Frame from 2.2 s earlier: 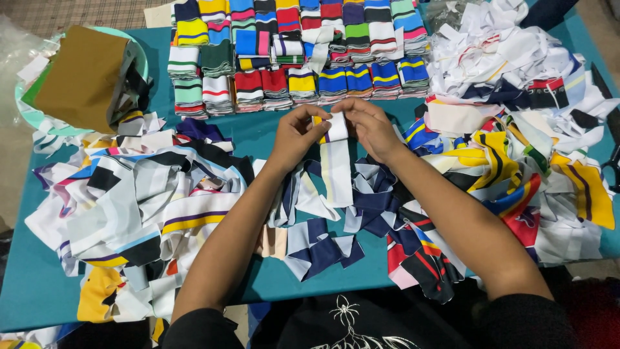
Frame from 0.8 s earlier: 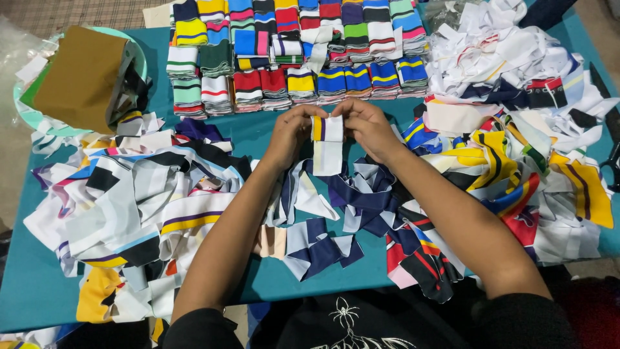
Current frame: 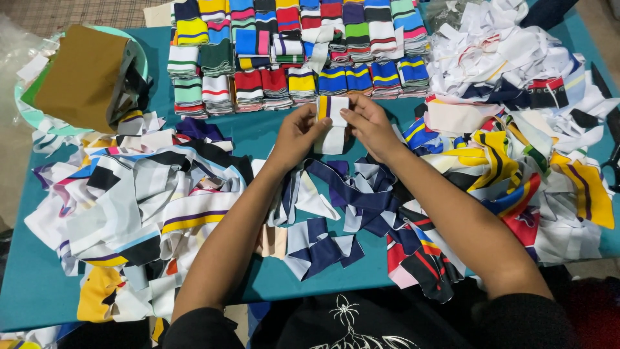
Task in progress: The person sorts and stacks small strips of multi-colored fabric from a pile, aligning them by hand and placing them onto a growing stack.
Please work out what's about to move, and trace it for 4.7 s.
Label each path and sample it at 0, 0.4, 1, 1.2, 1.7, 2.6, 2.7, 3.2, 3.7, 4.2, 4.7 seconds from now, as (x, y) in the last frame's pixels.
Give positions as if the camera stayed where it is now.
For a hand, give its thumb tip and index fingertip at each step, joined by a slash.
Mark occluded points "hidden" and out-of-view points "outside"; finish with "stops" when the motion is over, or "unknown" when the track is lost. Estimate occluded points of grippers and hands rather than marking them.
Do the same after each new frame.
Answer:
short white strip with yellow and purple stripes: (332, 120) (331, 124) (329, 126) (328, 124) (332, 122) (330, 119) (330, 116) (339, 106) (326, 73) stops
left hand: (331, 118)/(331, 117) (314, 116)/(323, 112) (331, 123)/(328, 109) (330, 119)/(330, 110) (326, 117)/(324, 110) (322, 125)/(320, 119) (323, 123)/(318, 118) (324, 117)/(318, 116) (325, 122)/(325, 125) (326, 123)/(327, 126) (325, 116)/(326, 122)
right hand: (339, 111)/(336, 103) (343, 122)/(336, 111) (333, 121)/(331, 116) (331, 123)/(330, 115) (336, 117)/(334, 113) (337, 125)/(335, 117) (338, 122)/(337, 115) (352, 106)/(351, 98) (337, 69)/(340, 73) (342, 70)/(346, 60) (334, 79)/(341, 81)

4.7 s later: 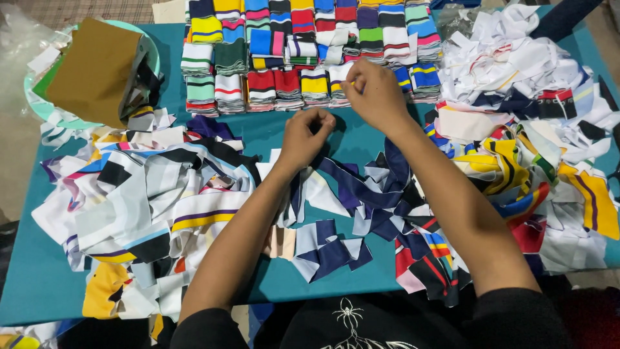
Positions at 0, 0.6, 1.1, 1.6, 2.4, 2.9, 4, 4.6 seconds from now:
long white strip with yellow and purple stripes: (206, 211) (244, 200) (286, 181) (305, 146) (352, 131) (335, 137) (344, 110) (303, 69)
navy and gray fabric strip: (360, 189) (358, 152) (381, 166) stops
left hand: (332, 120)/(333, 126) (302, 152)/(298, 141) (319, 137)/(315, 137) (316, 150)/(319, 139) (314, 168)/(311, 150) (350, 136)/(347, 130) (332, 127)/(337, 61) (298, 94)/(252, 59)
right hand: (342, 83)/(349, 85) (366, 135)/(364, 125) (319, 155)/(316, 138) (394, 81)/(371, 63) (443, 39)/(412, 40) (365, 163)/(340, 120) (394, 79)/(370, 86) (380, 108)/(373, 103)

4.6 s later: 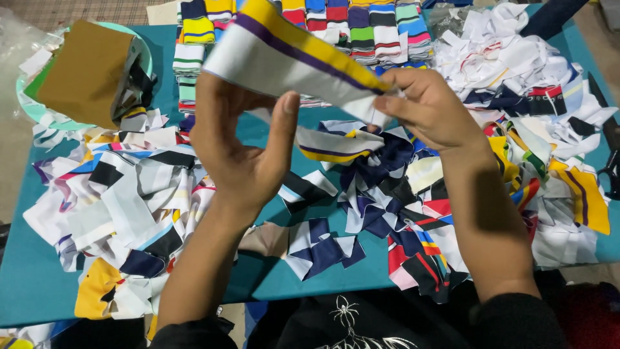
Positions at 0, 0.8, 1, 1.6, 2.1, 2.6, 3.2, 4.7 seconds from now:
long white strip with yellow and purple stripes: (295, 68) (331, 156) (328, 159) (327, 159) (316, 167) (311, 184) (311, 188) (328, 172)
thread snips with white-wrapped handle: (326, 47) (326, 47) (326, 47) (326, 47) (326, 47) (326, 47) (314, 45) (365, 124)
left hand: (290, 92)/(243, 58) (326, 151)/(325, 150) (326, 162)/(327, 160) (323, 171)/(333, 168) (322, 156)/(338, 144) (323, 170)/(337, 163) (327, 173)/(342, 170) (342, 149)/(346, 141)
right hand: (374, 106)/(367, 101) (346, 118)/(345, 125) (349, 135)/(351, 136) (385, 124)/(376, 109) (346, 122)/(351, 122) (349, 109)/(354, 106) (321, 53)/(309, 31) (348, 128)/(348, 129)

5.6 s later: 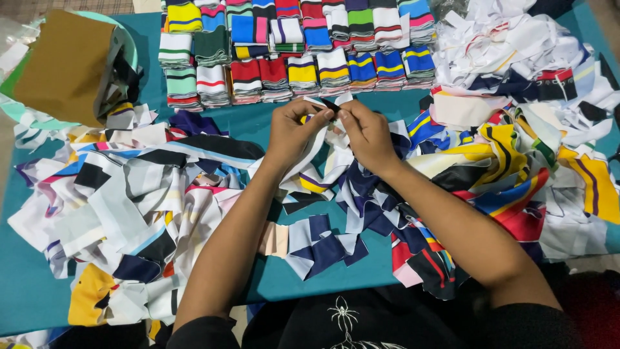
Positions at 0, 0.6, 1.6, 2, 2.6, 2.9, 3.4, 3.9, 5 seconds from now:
thread snips with white-wrapped handle: (336, 110) (348, 110) (353, 113) (355, 112) (353, 114) (353, 113) (354, 116) (357, 109) (354, 116)
left hand: (335, 113)/(327, 120) (329, 112)/(326, 91) (335, 127)/(333, 97) (331, 122)/(326, 91) (336, 126)/(333, 95) (332, 122)/(327, 89) (342, 131)/(340, 97) (337, 127)/(332, 90) (347, 138)/(342, 92)
right hand: (345, 109)/(336, 120) (354, 98)/(346, 124) (346, 104)/(358, 125) (349, 101)/(358, 126) (345, 101)/(358, 128) (346, 100)/(353, 127) (343, 103)/(354, 129) (347, 97)/(358, 127) (339, 105)/(358, 133)

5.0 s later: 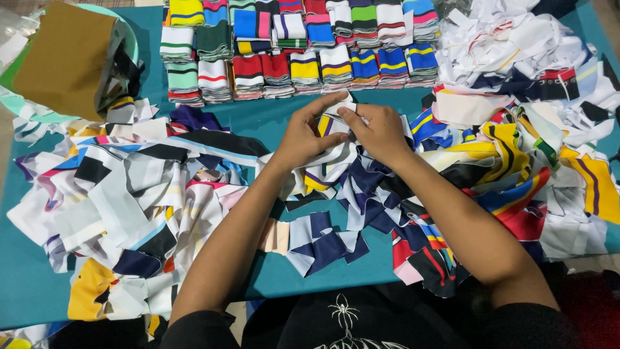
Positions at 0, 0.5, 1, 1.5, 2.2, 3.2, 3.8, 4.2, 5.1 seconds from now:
long white strip with yellow and purple stripes: (325, 163) (323, 155) (324, 160) (325, 161) (326, 167) (323, 150) (324, 151) (330, 166) (321, 163)
thread snips with white-wrapped handle: (356, 116) (354, 117) (350, 107) (357, 113) (361, 105) (373, 95) (383, 87) (370, 106) (364, 96)
left hand: (349, 139)/(345, 92) (336, 124)/(325, 79) (344, 134)/(333, 81) (349, 145)/(344, 88) (350, 150)/(346, 94) (318, 102)/(323, 91) (339, 123)/(335, 92) (350, 139)/(354, 124) (326, 115)/(335, 86)
right hand: (342, 105)/(360, 134) (346, 102)/(355, 132) (348, 101)/(351, 130) (344, 103)/(351, 130) (351, 106)/(350, 104) (351, 98)/(352, 89) (358, 97)/(361, 94) (343, 109)/(353, 112) (372, 81)/(353, 97)

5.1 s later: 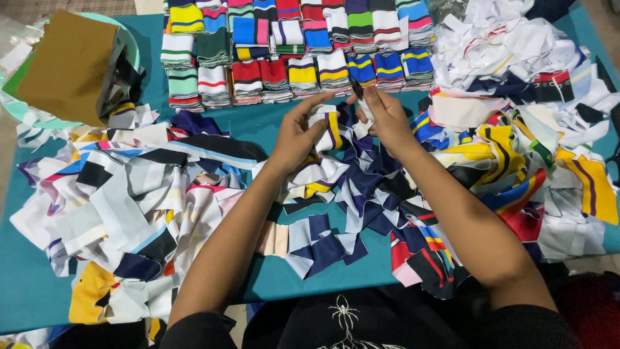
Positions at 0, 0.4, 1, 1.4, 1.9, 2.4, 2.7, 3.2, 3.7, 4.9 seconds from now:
thread snips with white-wrapped handle: (361, 101) (351, 109) (345, 118) (347, 123) (350, 122) (348, 124) (349, 123) (345, 124) (347, 123) (350, 123)
left hand: (324, 120)/(332, 91) (320, 112)/(324, 97) (321, 117)/(319, 87) (330, 127)/(330, 95) (331, 127)/(331, 92) (338, 129)/(332, 92) (338, 130)/(334, 92) (336, 129)/(331, 90) (345, 135)/(339, 95) (348, 139)/(341, 94)
right hand: (369, 86)/(351, 101) (355, 104)/(347, 110) (350, 110)/(343, 122) (344, 110)/(341, 127) (344, 115)/(348, 131) (342, 113)/(342, 131) (343, 115)/(341, 130) (342, 111)/(344, 131) (339, 112)/(355, 136) (339, 115)/(351, 133)

